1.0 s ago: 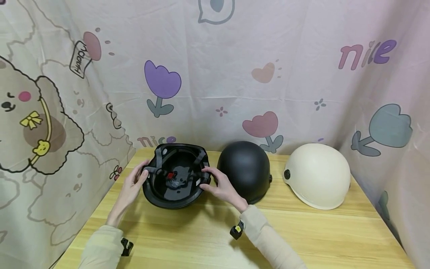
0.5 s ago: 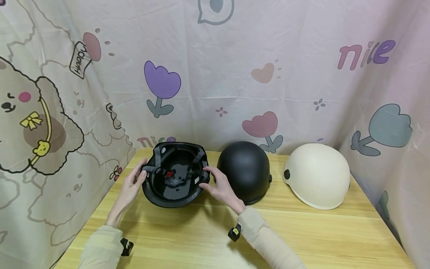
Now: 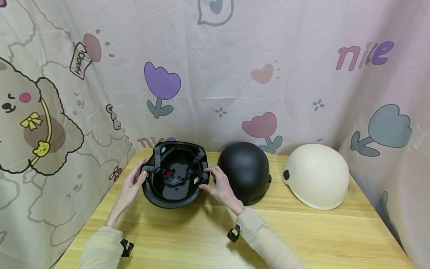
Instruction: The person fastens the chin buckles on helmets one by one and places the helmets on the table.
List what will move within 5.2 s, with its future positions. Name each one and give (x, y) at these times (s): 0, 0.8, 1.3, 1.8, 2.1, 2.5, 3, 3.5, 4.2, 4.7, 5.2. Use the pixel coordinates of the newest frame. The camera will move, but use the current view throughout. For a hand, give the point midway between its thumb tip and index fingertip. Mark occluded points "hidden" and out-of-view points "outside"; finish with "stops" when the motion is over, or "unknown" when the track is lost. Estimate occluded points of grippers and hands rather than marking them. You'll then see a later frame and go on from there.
left hand: (138, 166) (139, 163) (138, 163) (137, 162) (138, 161) (141, 161) (142, 161) (148, 161) stops
right hand: (196, 179) (198, 182) (198, 184) (197, 185) (196, 187) (195, 187) stops

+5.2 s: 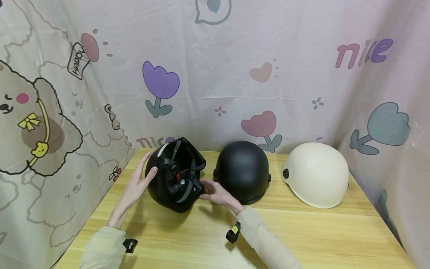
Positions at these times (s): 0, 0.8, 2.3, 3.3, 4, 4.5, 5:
right hand: (194, 190) (194, 190) (178, 166) (163, 161) (158, 162) (157, 162) (160, 159)

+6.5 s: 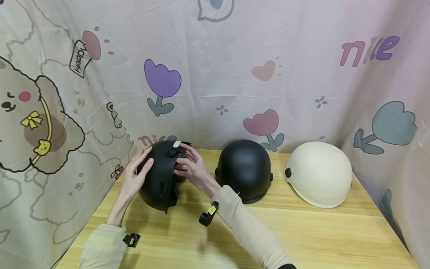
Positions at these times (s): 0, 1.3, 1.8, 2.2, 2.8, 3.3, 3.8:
black helmet: (163, 175) (171, 175) (171, 176) (172, 176) (173, 174) stops
left hand: (146, 154) (147, 170) (145, 174) (146, 175) (147, 173) (150, 172) (152, 173)
right hand: (173, 152) (188, 155) (190, 155) (191, 155) (192, 159) (190, 164) (191, 165)

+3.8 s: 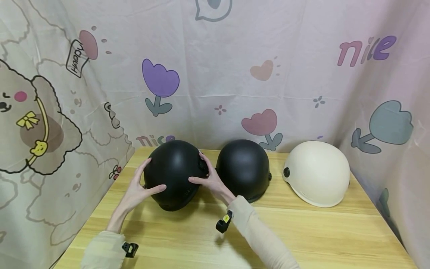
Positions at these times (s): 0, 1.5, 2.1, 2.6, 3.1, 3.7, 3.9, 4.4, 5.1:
right hand: (189, 165) (192, 175) stops

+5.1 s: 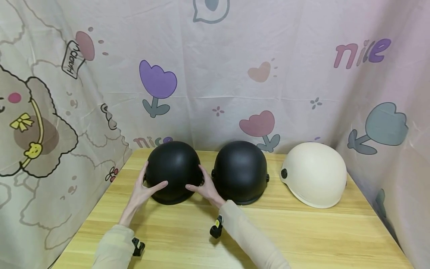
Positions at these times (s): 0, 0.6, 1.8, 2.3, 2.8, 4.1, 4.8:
left hand: (149, 172) (149, 171) (152, 165) (186, 166) (208, 170) (216, 171) (216, 171)
right hand: (188, 176) (188, 176) (196, 177) (238, 169) (261, 168) (258, 170) (257, 170)

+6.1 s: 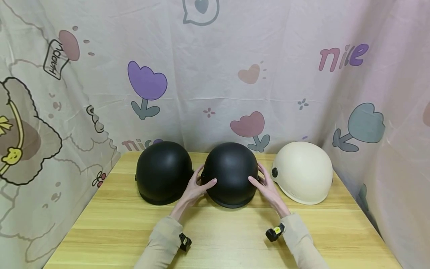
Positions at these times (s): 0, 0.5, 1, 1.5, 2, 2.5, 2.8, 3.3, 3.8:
left hand: (204, 174) (201, 172) (196, 170) (194, 167) (195, 165) (195, 161) (196, 159) (202, 155) (207, 152)

